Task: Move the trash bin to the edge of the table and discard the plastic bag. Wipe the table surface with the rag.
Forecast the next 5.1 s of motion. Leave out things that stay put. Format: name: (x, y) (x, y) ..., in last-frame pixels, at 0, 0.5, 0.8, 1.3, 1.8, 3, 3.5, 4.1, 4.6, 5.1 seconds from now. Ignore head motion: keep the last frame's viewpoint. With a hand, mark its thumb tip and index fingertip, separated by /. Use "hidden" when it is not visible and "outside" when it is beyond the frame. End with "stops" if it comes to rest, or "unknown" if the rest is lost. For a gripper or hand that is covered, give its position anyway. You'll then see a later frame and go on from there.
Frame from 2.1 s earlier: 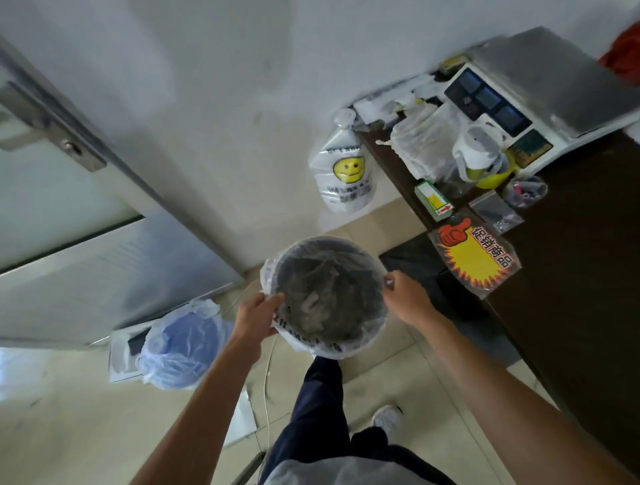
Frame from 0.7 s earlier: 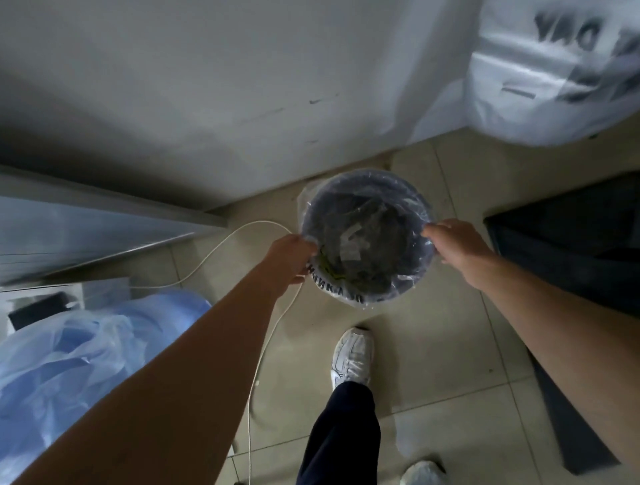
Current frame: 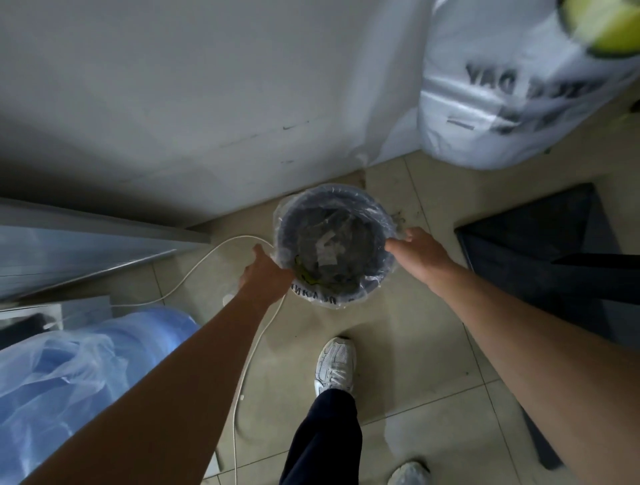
trash bin with plastic liner: (335, 245) (374, 265) stops
left hand: (296, 268)/(262, 245) (337, 360)/(328, 326) outside unknown
right hand: (388, 241)/(406, 229) (479, 326)/(495, 283) unknown

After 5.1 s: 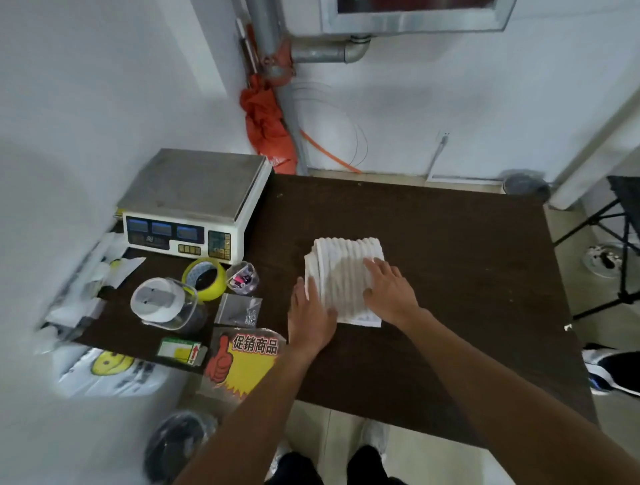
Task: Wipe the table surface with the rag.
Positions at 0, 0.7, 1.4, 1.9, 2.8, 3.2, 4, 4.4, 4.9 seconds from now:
white ribbed rag: (345, 279) (326, 270) (304, 216) (332, 201) (468, 221) (505, 239) (441, 256) (354, 253) (302, 272)
left hand: (331, 307)/(307, 275) (338, 310)/(324, 280) (316, 254)/(301, 228) (339, 233)/(332, 206) (466, 253)/(464, 224) (502, 274)/(498, 242) (442, 292)/(435, 260) (359, 287)/(349, 257) (313, 309)/(301, 287)
right hand: (367, 291)/(367, 258) (339, 299)/(336, 266) (303, 222)/(305, 207) (334, 208)/(338, 195) (467, 229)/(473, 213) (505, 247)/(510, 231) (443, 266)/(451, 249) (356, 262)/(362, 242) (306, 279)/(309, 258)

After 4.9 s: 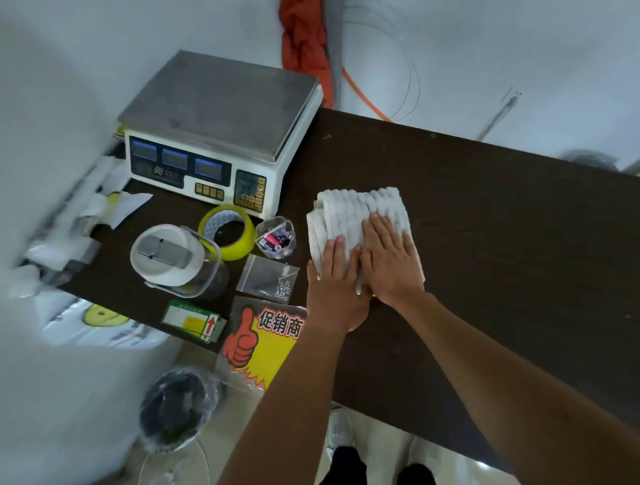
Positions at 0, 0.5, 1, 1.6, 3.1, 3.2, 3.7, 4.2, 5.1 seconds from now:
white ribbed rag: (362, 237) (402, 260) (532, 295) outside (421, 354) (410, 357) (465, 395) (591, 440) outside
left hand: (371, 287)/(353, 255) (414, 315)/(398, 266) (538, 355)/(526, 301) outside (425, 420)/(409, 362) (420, 434)/(397, 367) (476, 475)/(453, 407) outside/(580, 452) outside/(631, 431)
right hand: (365, 247)/(370, 219) (409, 277)/(414, 246) (538, 315)/(543, 283) outside (423, 377)/(433, 337) (413, 383)/(421, 340) (476, 429)/(473, 381) (598, 474)/(604, 426) outside

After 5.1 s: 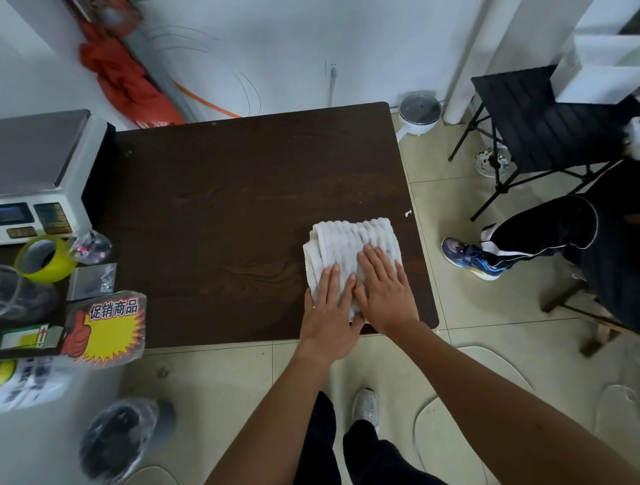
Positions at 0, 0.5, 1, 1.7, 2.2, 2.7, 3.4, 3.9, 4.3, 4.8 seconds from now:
white ribbed rag: (354, 264) (347, 208) (341, 150) (281, 142) (279, 179) (286, 247) (252, 296) (215, 271) (221, 221) (231, 183)
left hand: (365, 313)/(350, 274) (352, 247)/(342, 211) (339, 180)/(333, 150) (279, 167)/(270, 141) (279, 208)/(268, 181) (290, 289)/(278, 255) (255, 345)/(242, 312) (213, 315)/(203, 278) (215, 256)/(207, 221) (225, 211)/(217, 181)
right hand: (358, 280)/(363, 254) (348, 216)/(356, 196) (337, 153)/(346, 137) (276, 145)/(284, 129) (273, 186)/(283, 166) (282, 262)/(292, 236) (248, 315)/(260, 288) (205, 287)/(217, 261) (210, 229)/(222, 208) (220, 186)/(232, 169)

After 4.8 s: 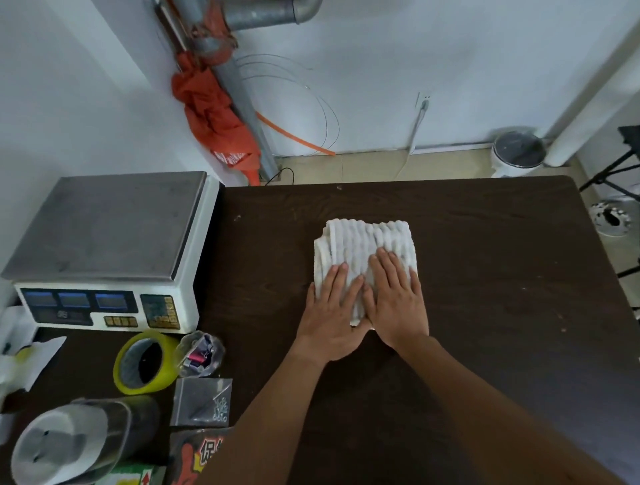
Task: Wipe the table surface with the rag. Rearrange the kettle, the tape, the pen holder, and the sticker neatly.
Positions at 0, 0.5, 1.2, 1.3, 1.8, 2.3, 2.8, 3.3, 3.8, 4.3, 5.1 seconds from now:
white ribbed rag: (366, 268) (350, 225) (288, 247) (289, 248) (288, 256) stops
clear kettle with white lid: (82, 440) (82, 440) (82, 440) (82, 440) (82, 440) (82, 440) (95, 411) (125, 409) (133, 344) (311, 260) (489, 275)
left hand: (372, 317)/(358, 272) (361, 264)/(344, 228) (292, 289)/(277, 255) (290, 290)/(276, 259) (267, 312)/(257, 280) (100, 329)/(81, 289) outside/(2, 423) (84, 480)/(27, 461) (87, 417)/(32, 382) (329, 300)/(269, 255) (577, 331)/(518, 263)
right hand: (368, 284)/(376, 256) (354, 236)/(359, 212) (286, 265)/(294, 234) (286, 262)/(295, 233) (285, 273)/(293, 256) (144, 281)/(171, 269) (22, 460)/(53, 405) (44, 468)/(86, 409) (30, 411)/(97, 343) (293, 286)/(334, 233) (569, 279)/(576, 267)

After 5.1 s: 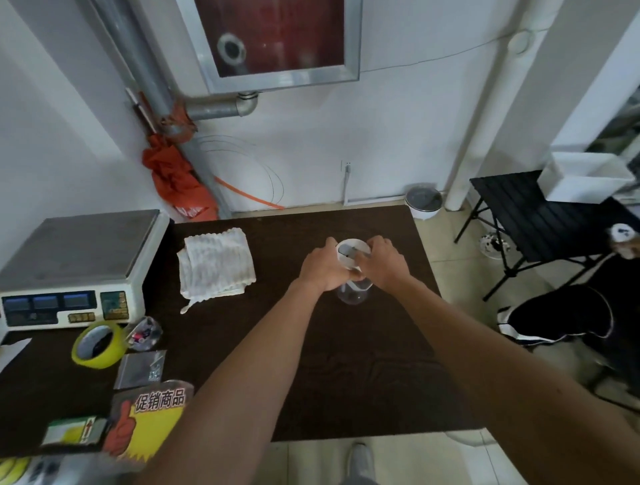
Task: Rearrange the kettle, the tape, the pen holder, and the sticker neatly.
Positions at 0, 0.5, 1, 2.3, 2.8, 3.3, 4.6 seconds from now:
clear kettle with white lid: (353, 270) (360, 275) (368, 286) stops
yellow tape roll: (99, 345) (99, 345) (99, 345) (99, 345) (98, 345) (70, 362) (250, 306)
left hand: (363, 278)/(338, 247) (366, 287)/(349, 258) (327, 283)/(308, 244) (52, 387)/(57, 367) (66, 379)/(70, 365) (48, 370)/(44, 374) (234, 318)/(235, 315)
right hand: (352, 249)/(368, 247) (354, 255)/(376, 255) (326, 252)/(336, 236) (92, 353)/(102, 347) (97, 368)/(104, 350) (67, 374)/(72, 362) (261, 302)/(267, 295)

